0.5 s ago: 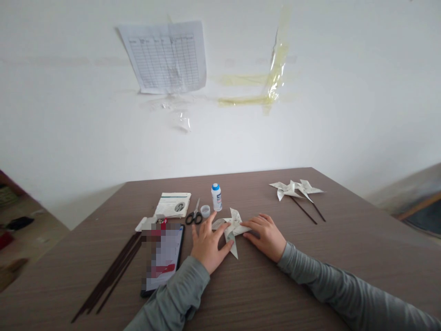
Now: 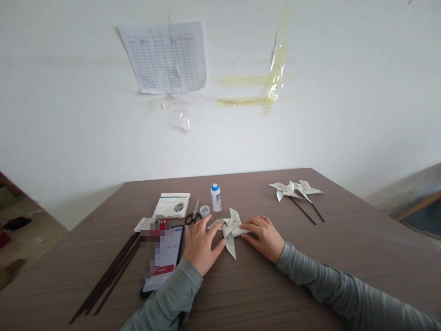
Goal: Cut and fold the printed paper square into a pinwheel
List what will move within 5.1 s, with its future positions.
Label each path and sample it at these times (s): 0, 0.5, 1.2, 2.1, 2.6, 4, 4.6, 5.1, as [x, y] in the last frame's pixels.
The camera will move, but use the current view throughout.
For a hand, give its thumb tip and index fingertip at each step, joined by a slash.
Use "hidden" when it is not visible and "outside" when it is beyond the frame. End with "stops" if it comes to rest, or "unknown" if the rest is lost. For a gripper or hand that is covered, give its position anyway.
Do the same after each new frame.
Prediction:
right hand: [243, 232]/[236, 229] [243, 232]/[236, 230] [242, 233]/[237, 232] [242, 232]/[236, 232] [242, 233]/[236, 231] [238, 227]/[237, 230] [235, 228]/[235, 232] [234, 226]/[234, 230]

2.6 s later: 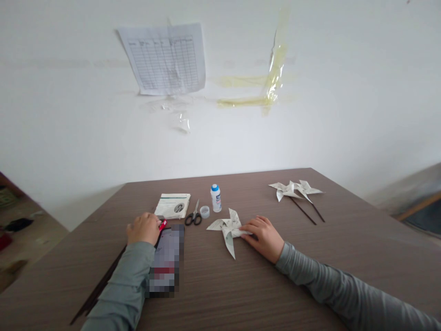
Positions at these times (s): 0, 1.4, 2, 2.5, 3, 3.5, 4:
left hand: [154, 221]/[157, 226] [229, 228]/[231, 232] [230, 229]/[233, 232] [230, 228]/[233, 231] [221, 225]/[223, 223] [224, 224]/[228, 222] [226, 229]/[228, 219]
right hand: [242, 233]/[236, 232] [238, 227]/[236, 230] [235, 228]/[235, 232] [233, 227]/[234, 231] [237, 229]/[236, 231] stops

